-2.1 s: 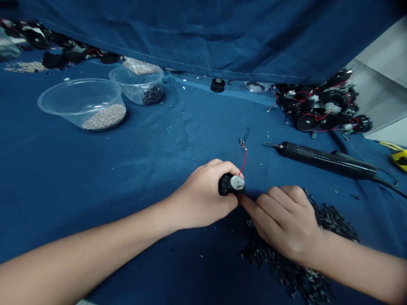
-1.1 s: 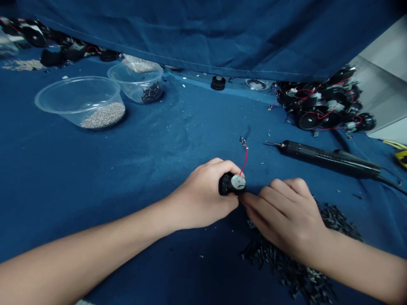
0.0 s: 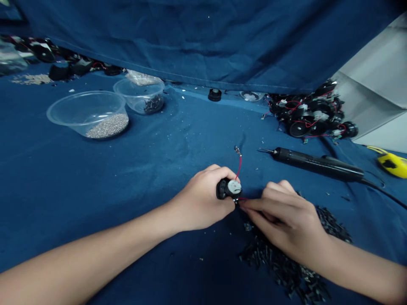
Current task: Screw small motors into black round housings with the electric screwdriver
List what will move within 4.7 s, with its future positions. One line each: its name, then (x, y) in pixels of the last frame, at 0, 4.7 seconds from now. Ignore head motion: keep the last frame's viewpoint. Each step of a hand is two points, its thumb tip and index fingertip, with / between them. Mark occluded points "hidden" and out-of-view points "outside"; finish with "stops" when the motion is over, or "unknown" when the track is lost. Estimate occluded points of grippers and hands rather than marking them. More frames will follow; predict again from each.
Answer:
black electric screwdriver: (317, 164) (326, 137)
right hand: (249, 206)/(241, 207) (280, 120)/(314, 91)

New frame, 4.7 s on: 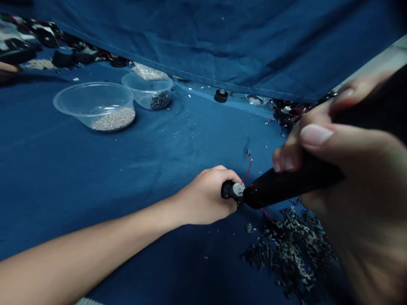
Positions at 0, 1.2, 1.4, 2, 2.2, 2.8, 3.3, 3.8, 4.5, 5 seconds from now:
black electric screwdriver: (337, 148) hidden hidden hidden hidden hidden hidden hidden hidden outside
black round housing with motor and red wire: (233, 191) (231, 191) (231, 191) (231, 191) (230, 191) (230, 191) (230, 191) (228, 188) (290, 185) (292, 188)
left hand: (230, 203)/(243, 195) (233, 203)/(242, 193) (232, 203)/(242, 194) (232, 203)/(242, 192) (231, 203)/(242, 193) (231, 203)/(241, 192) (231, 202)/(242, 193) (233, 204)/(241, 192) (295, 203)/(296, 194) (300, 201)/(295, 186)

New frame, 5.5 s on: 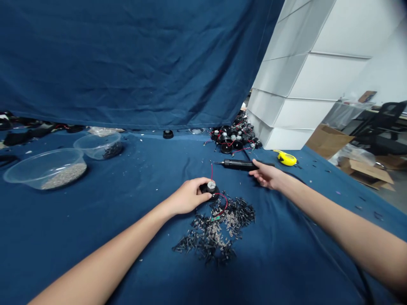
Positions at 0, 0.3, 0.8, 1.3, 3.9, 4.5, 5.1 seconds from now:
black round housing with motor and red wire: (210, 190) (211, 194) (217, 197) (219, 202) outside stops
left hand: (214, 196)/(215, 186) (212, 202)/(216, 187) (217, 199)/(217, 189) (221, 206)/(221, 193) unknown
right hand: (252, 160)/(252, 171) (228, 175)/(231, 183) (220, 200)/(219, 190) (222, 197)/(225, 199) (206, 196)/(202, 185) (222, 186)/(219, 179) (210, 175)/(206, 174)

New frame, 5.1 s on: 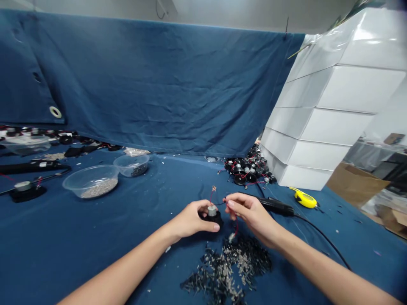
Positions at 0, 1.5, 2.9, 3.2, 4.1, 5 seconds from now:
left hand: (220, 230)/(218, 215) (212, 231)/(220, 208) (215, 236)/(218, 212) (215, 237)/(216, 212) (210, 235)/(219, 210) (217, 236)/(219, 214)
right hand: (228, 204)/(224, 203) (227, 221)/(227, 224) (218, 226)/(217, 228) (225, 227)/(221, 226) (226, 247)/(230, 255) (231, 234)/(228, 234)

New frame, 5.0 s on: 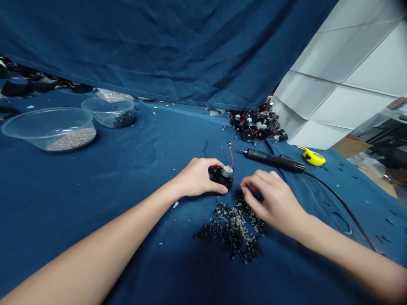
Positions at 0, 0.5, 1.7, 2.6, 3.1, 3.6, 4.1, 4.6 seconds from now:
black round housing with motor and red wire: (223, 177) (222, 175) (248, 177) (256, 186) (261, 190) (262, 191) (262, 193) (275, 198)
left hand: (227, 192)/(227, 170) (226, 188)/(226, 168) (258, 203)/(249, 161) (263, 216)/(254, 165) (265, 229)/(258, 167) (265, 231)/(262, 167) (266, 231)/(260, 170) (284, 249)/(265, 162)
right hand: (244, 190)/(240, 190) (236, 195)/(233, 198) (262, 188)/(258, 189) (274, 205)/(269, 205) (278, 211)/(277, 213) (280, 212)/(276, 215) (284, 218)/(278, 217) (334, 213)/(339, 194)

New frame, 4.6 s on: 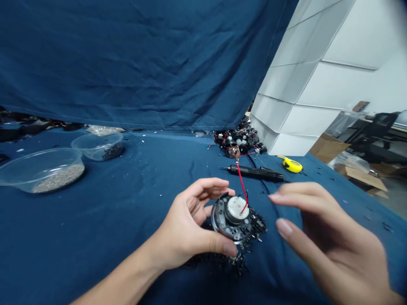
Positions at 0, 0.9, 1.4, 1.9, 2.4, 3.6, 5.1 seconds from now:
black round housing with motor and red wire: (233, 218) (233, 219) (228, 213) (227, 209) (226, 209) (232, 212) (240, 218)
left hand: (239, 263)/(227, 186) (242, 263)/(229, 192) (236, 249)/(224, 191) (234, 243)/(222, 190) (234, 239)/(222, 192) (238, 240)/(228, 194) (236, 233)/(236, 198)
right hand: (279, 225)/(271, 209) (255, 230)/(254, 235) (255, 219)/(244, 224) (251, 214)/(243, 220) (253, 217)/(240, 216) (250, 223)/(243, 225) (255, 235)/(246, 222)

